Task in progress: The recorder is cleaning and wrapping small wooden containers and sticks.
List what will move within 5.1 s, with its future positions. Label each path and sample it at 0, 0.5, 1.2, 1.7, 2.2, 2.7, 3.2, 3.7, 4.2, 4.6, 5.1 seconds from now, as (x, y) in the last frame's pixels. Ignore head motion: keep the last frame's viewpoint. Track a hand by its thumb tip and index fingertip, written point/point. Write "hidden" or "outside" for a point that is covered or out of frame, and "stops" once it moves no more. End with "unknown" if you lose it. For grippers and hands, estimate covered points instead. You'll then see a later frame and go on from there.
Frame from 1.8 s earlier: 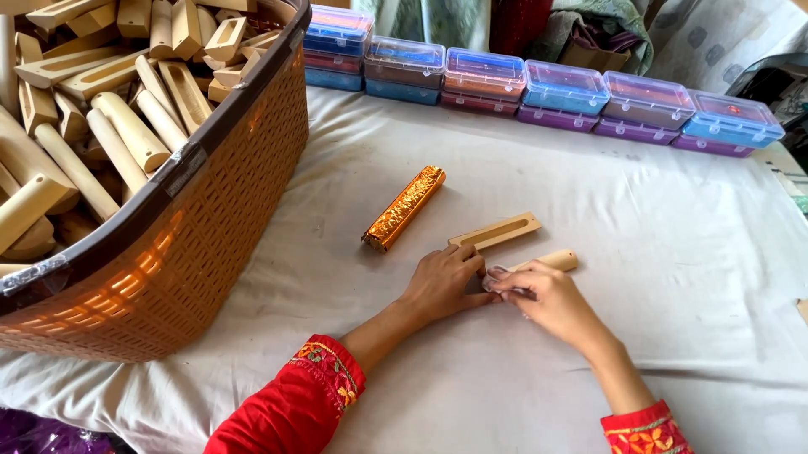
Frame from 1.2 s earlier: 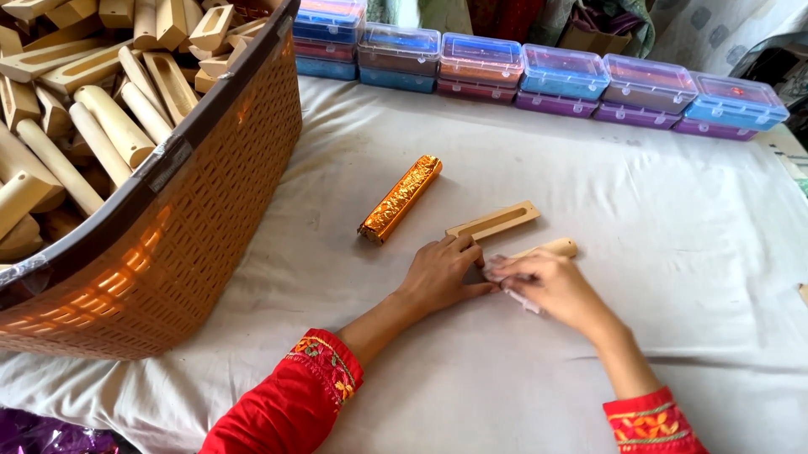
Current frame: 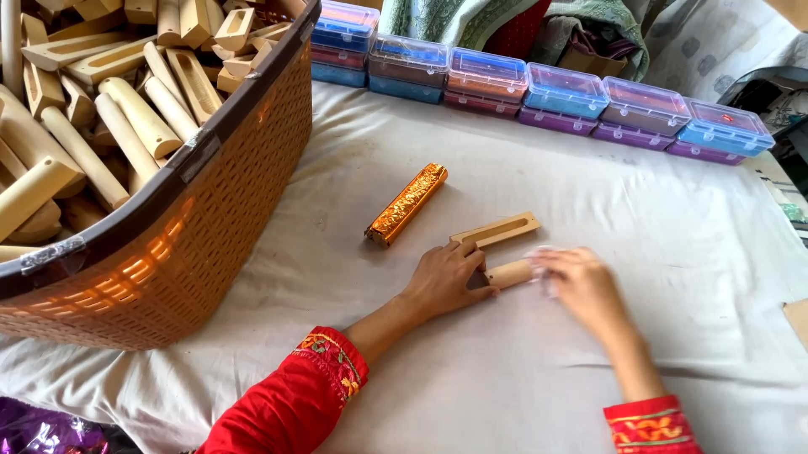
small pale pink cloth: (543, 270) (551, 270) (503, 286) (535, 273) (558, 263) (543, 269) (510, 284) (507, 275) (500, 278) (548, 258) (522, 259)
slotted wooden container: (525, 270) (527, 269) (537, 269) (521, 270) (527, 267) (524, 268) (533, 264) (534, 263) (535, 263) (524, 266) (506, 264)
right hand: (553, 279)/(535, 257) (559, 277)/(544, 260) (513, 298)/(496, 278) (539, 280)/(521, 260) (567, 273)/(555, 256) (546, 273)/(533, 261) (518, 297)/(505, 276) (518, 290)/(498, 264) (511, 297)/(494, 277) (561, 276)/(540, 252) (536, 275)/(513, 249)

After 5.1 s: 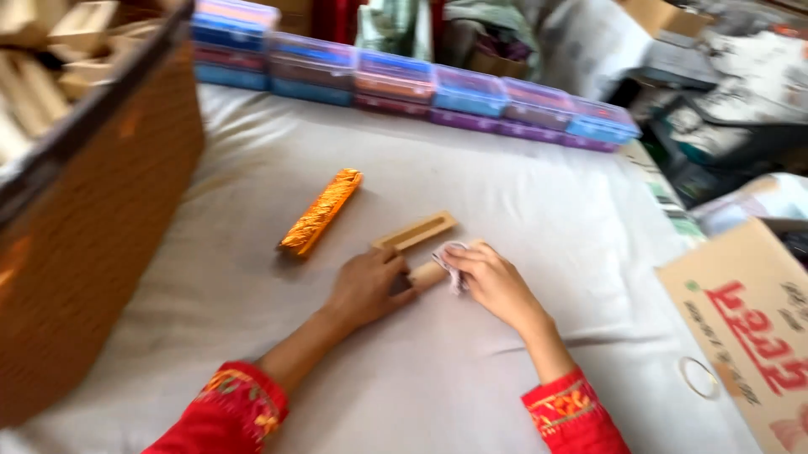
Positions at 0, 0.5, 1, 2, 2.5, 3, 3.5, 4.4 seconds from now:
small pale pink cloth: (451, 262) (452, 268) (442, 276) (441, 280) (440, 276) (432, 291) (426, 285) (476, 261)
slotted wooden container: (436, 269) (442, 273) (457, 265) (466, 259) (464, 262) (469, 272) (469, 269) (455, 267)
left hand: (417, 300)/(403, 281) (419, 297)/(404, 280) (422, 300)/(409, 279) (433, 294)/(418, 277) (430, 293)/(416, 276) (423, 290)/(414, 277) (427, 295)/(421, 267) (428, 294)/(421, 260)
right hand: (464, 276)/(442, 253) (472, 286)/(446, 267) (455, 287)/(435, 267) (452, 287)/(436, 267) (452, 291)/(431, 269) (453, 287)/(438, 265) (435, 300)/(427, 288) (485, 265)/(475, 258)

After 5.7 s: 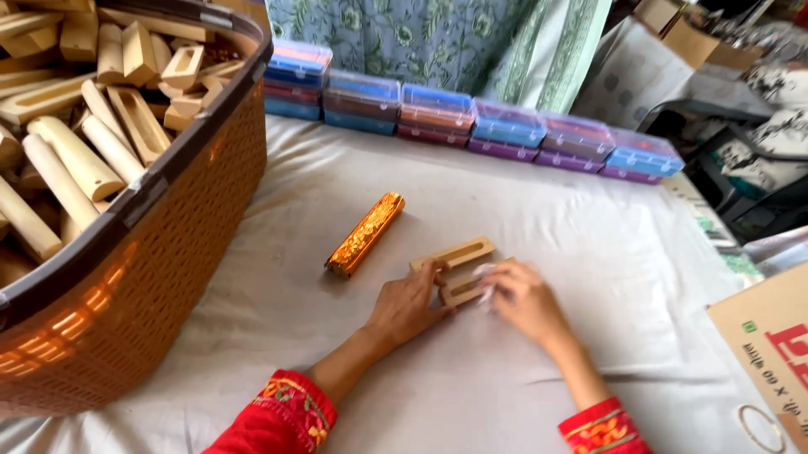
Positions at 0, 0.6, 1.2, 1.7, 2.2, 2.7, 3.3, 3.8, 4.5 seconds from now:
small pale pink cloth: (486, 282) (500, 271) (461, 285) (460, 287) (467, 287) (468, 284) (464, 286) (479, 281) (510, 275)
slotted wooden container: (473, 286) (483, 288) (491, 280) (489, 278) (492, 278) (490, 278) (489, 275) (485, 279) (483, 281)
right hand: (496, 294)/(486, 281) (516, 286)/(503, 269) (472, 310)/(452, 285) (473, 308)/(452, 286) (479, 305)/(460, 286) (481, 305)/(460, 283) (480, 304)/(460, 282) (489, 297)/(478, 286) (520, 288)/(507, 273)

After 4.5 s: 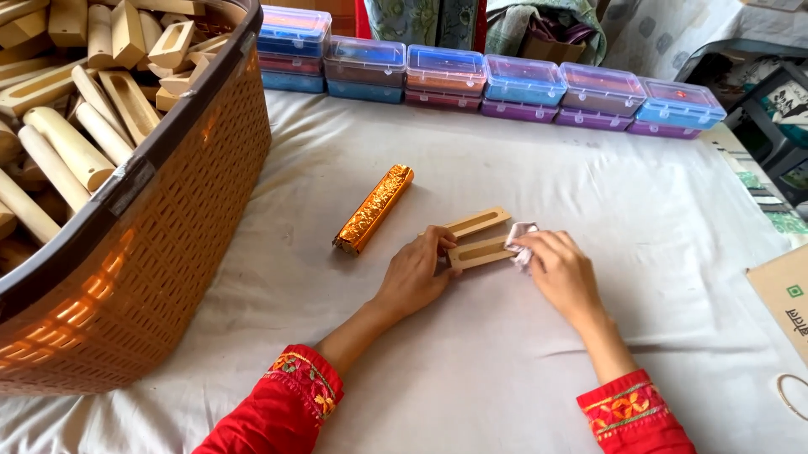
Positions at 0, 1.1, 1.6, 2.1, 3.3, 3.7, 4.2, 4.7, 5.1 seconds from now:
small pale pink cloth: (519, 243) (515, 232) (490, 252) (517, 245) (510, 252) (527, 251) (510, 253) (488, 260) (466, 255)
slotted wooden container: (490, 251) (489, 250) (516, 251) (502, 256) (493, 261) (495, 258) (491, 259) (500, 256) (502, 256)
left hand: (458, 275)/(448, 242) (449, 268)/(450, 251) (465, 284)/(461, 261) (467, 286)/(459, 259) (468, 286)/(447, 266) stops
right hand: (529, 257)/(516, 242) (529, 251)/(512, 230) (500, 267)/(485, 247) (522, 259)/(506, 242) (517, 264)/(500, 242) (537, 260)/(515, 238) (520, 263)/(497, 243) (491, 273)/(478, 253) (478, 281)/(460, 259)

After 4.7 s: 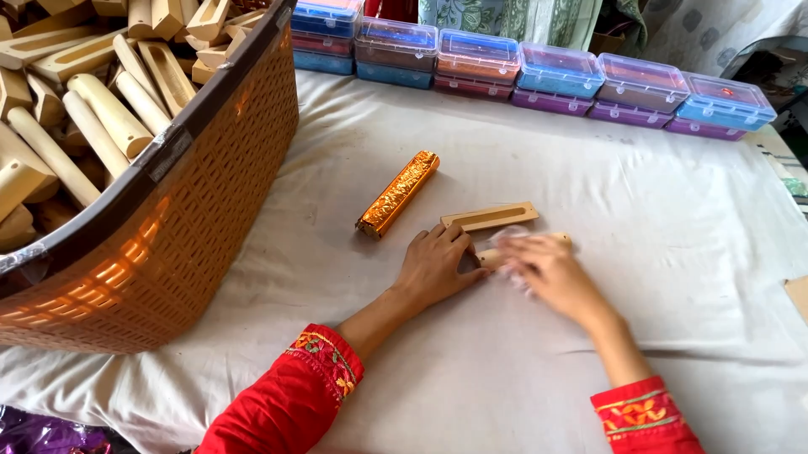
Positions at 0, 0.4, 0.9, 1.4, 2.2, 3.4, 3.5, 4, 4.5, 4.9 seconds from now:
small pale pink cloth: (510, 253) (488, 247) (518, 238) (549, 240) (494, 248) (483, 268) (499, 260) (490, 262) (491, 267) (510, 258)
slotted wooden container: (523, 250) (525, 250) (512, 253) (518, 248) (528, 240) (621, 233) stops
slotted wooden container: (489, 217) (489, 217) (489, 217) (489, 217) (489, 217) (518, 252) (516, 253) (517, 251) (520, 249) (513, 251)
left hand: (484, 275)/(467, 255) (482, 275)/(464, 255) (484, 274)/(466, 255) (482, 270)/(467, 249) (472, 262)/(466, 244) (480, 271)/(475, 223) (482, 272)/(472, 216) (483, 273)/(477, 219) (484, 279)/(481, 223) (490, 274)/(483, 222)
right hand: (513, 267)/(500, 246) (498, 274)/(481, 251) (521, 261)/(505, 240) (562, 252)/(548, 223) (506, 264)/(483, 232) (492, 263)/(495, 225) (509, 268)/(504, 236) (498, 286)/(492, 251) (497, 287)/(489, 253) (519, 275)/(506, 248)

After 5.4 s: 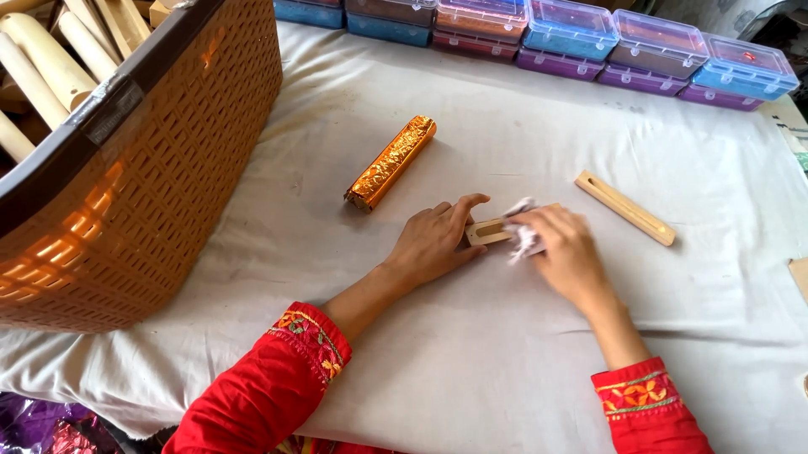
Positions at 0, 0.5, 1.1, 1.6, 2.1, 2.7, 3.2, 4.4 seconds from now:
small pale pink cloth: (521, 231) (541, 222) (515, 231) (527, 236) (541, 225) (499, 238) stops
slotted wooden container: (510, 227) (516, 224) (513, 227) (515, 229) (516, 225) (524, 218) (525, 222) (516, 231)
left hand: (486, 250)/(482, 198) (486, 253)/(485, 198) (478, 247)/(479, 200) (476, 243)/(479, 205) (479, 245)/(477, 207) (479, 245)/(476, 207) (476, 246)/(479, 208) (457, 237)/(476, 215)
right hand: (527, 247)/(518, 219) (538, 239)/(531, 208) (525, 250)/(511, 221) (531, 250)/(522, 226) (533, 241)/(528, 214) (505, 252)/(489, 224) (508, 257)/(495, 229) (508, 258)/(491, 222)

